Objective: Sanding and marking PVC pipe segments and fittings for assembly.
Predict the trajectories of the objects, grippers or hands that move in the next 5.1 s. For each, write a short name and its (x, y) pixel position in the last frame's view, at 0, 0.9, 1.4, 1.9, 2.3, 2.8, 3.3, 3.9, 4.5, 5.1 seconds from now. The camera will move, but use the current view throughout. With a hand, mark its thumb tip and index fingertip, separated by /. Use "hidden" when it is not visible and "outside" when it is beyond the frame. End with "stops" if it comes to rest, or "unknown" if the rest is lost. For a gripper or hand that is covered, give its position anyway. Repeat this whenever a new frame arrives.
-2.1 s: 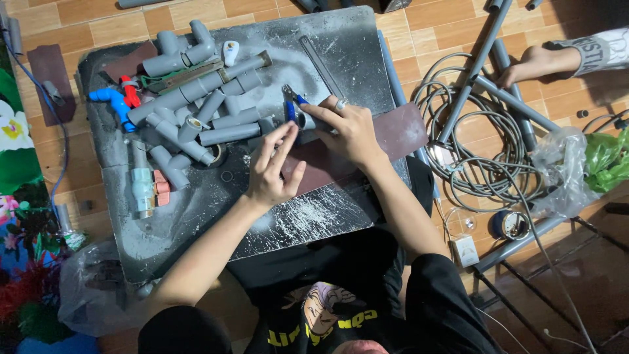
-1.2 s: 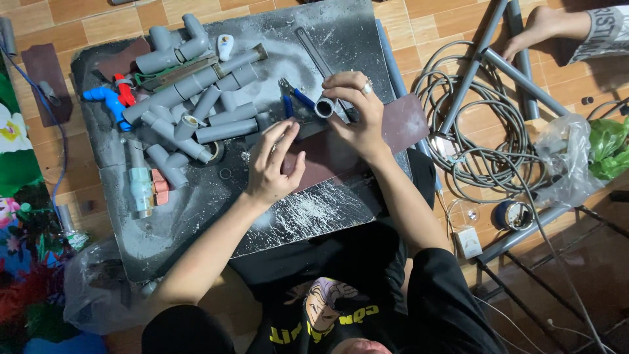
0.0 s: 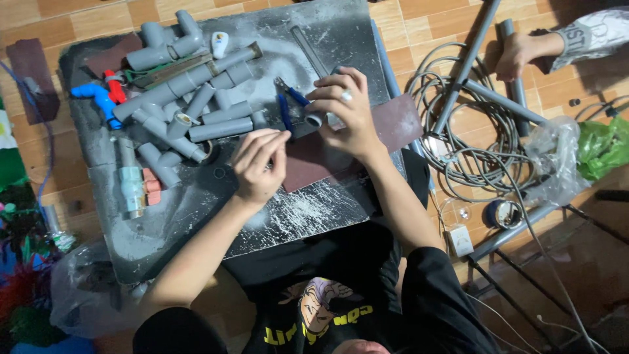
short gray PVC pipe segment: (320, 117) (308, 118) stops
left hand: (281, 138)/(285, 132) (286, 138)/(283, 137) (281, 136)/(282, 135) (282, 137)/(281, 136) (285, 141)/(280, 137) (288, 143)/(278, 144) (294, 150)/(285, 151) stops
right hand: (321, 120)/(311, 106) (305, 141)/(287, 130) (310, 136)/(290, 123) (309, 138)/(291, 124) (307, 134)/(292, 127) (308, 136)/(292, 130) (305, 140)/(293, 131) stops

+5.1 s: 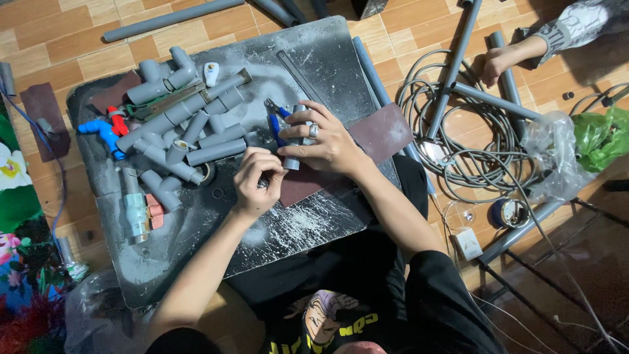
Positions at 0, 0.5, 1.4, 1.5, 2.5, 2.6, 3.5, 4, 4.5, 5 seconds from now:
left hand: (287, 165)/(277, 167) (287, 168)/(279, 171) (288, 164)/(278, 168) (288, 163)/(278, 168) (281, 165)/(276, 165) (281, 165)/(279, 164) (269, 160)/(265, 161) (263, 158)/(257, 159) (268, 159)/(261, 157) (265, 153)/(260, 150)
right hand: (297, 159)/(280, 150) (299, 160)/(279, 152) (296, 157)/(280, 149) (296, 159)/(281, 149) (296, 159)/(278, 151) (296, 159)/(277, 151) (301, 145)/(283, 134) (311, 124)/(309, 109) (320, 117)/(321, 116) (318, 119)/(312, 119)

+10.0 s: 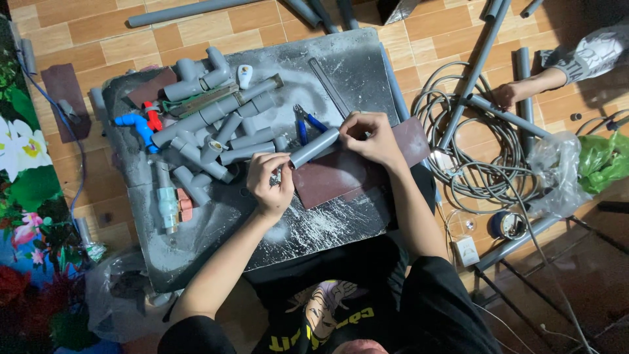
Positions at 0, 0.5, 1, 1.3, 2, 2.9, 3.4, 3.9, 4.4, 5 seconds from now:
short gray PVC pipe segment: (314, 148) (316, 148) (317, 149) (316, 149) (337, 148) (330, 146) (325, 137) (328, 142) (329, 127) (339, 118)
left hand: (286, 159)/(285, 158) (287, 159)/(284, 156) (287, 159)/(285, 156) (286, 159)/(284, 156) (288, 155)/(290, 148) (289, 159)/(280, 156) (298, 157)/(290, 157) (304, 163)/(296, 163) (297, 156)/(292, 157) (450, 190)/(457, 183)
right hand: (344, 138)/(343, 136) (348, 137)/(347, 138) (348, 141)/(346, 139) (348, 139)/(346, 138) (348, 136)/(343, 135) (343, 141)/(344, 135) (343, 129)/(347, 128) (344, 133)/(349, 128) (349, 124)/(354, 121) (343, 116)/(351, 115)

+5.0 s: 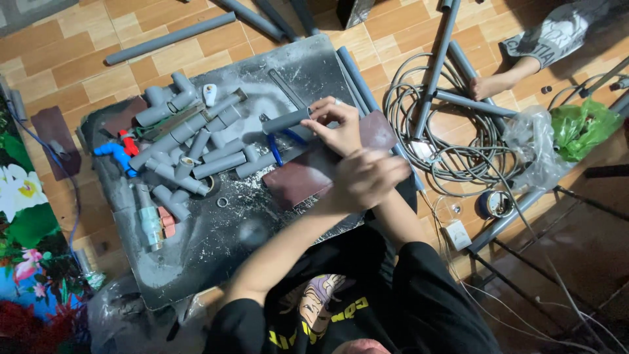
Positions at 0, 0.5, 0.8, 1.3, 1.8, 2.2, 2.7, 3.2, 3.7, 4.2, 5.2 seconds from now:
short gray PVC pipe segment: (286, 120) (298, 126) (301, 160) (291, 170) stops
left hand: (402, 176)/(405, 168) (327, 190)/(327, 188) (254, 204)/(248, 193) (257, 187)/(274, 161) (262, 140)/(341, 137) (264, 88)/(313, 59) (267, 83)/(287, 49) (278, 105)/(328, 82) (299, 123)/(344, 109) (339, 176)/(341, 155) (274, 176)/(274, 166)
right hand: (304, 121)/(312, 119) (322, 112)/(329, 116) (320, 137)/(328, 137) (270, 212)/(257, 183) (384, 125)/(382, 94) (271, 272)/(253, 262) (283, 288)/(260, 271) (298, 181)/(288, 136) (298, 190)/(291, 146) (340, 203)/(343, 143) (339, 180)/(332, 155)

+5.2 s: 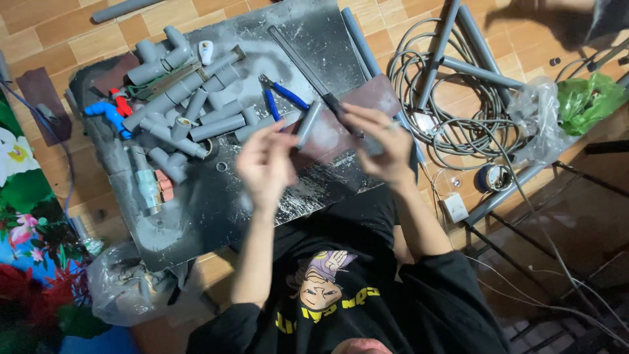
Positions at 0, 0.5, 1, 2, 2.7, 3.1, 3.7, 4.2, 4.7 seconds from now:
left hand: (281, 140)/(281, 129) (77, 193)/(20, 182) (105, 186)/(72, 176) (280, 184)/(277, 178) (299, 149)/(293, 135) (293, 142)/(282, 128) (289, 140)/(285, 134) (290, 142)/(287, 136) (292, 139)/(279, 128)
right hand: (352, 142)/(345, 114) (502, 107)/(490, 103) (455, 89)/(449, 84) (409, 119)/(399, 110) (324, 110)/(304, 103) (317, 108)/(313, 79) (322, 100)/(326, 77) (322, 99)/(333, 83) (316, 113)/(333, 93)

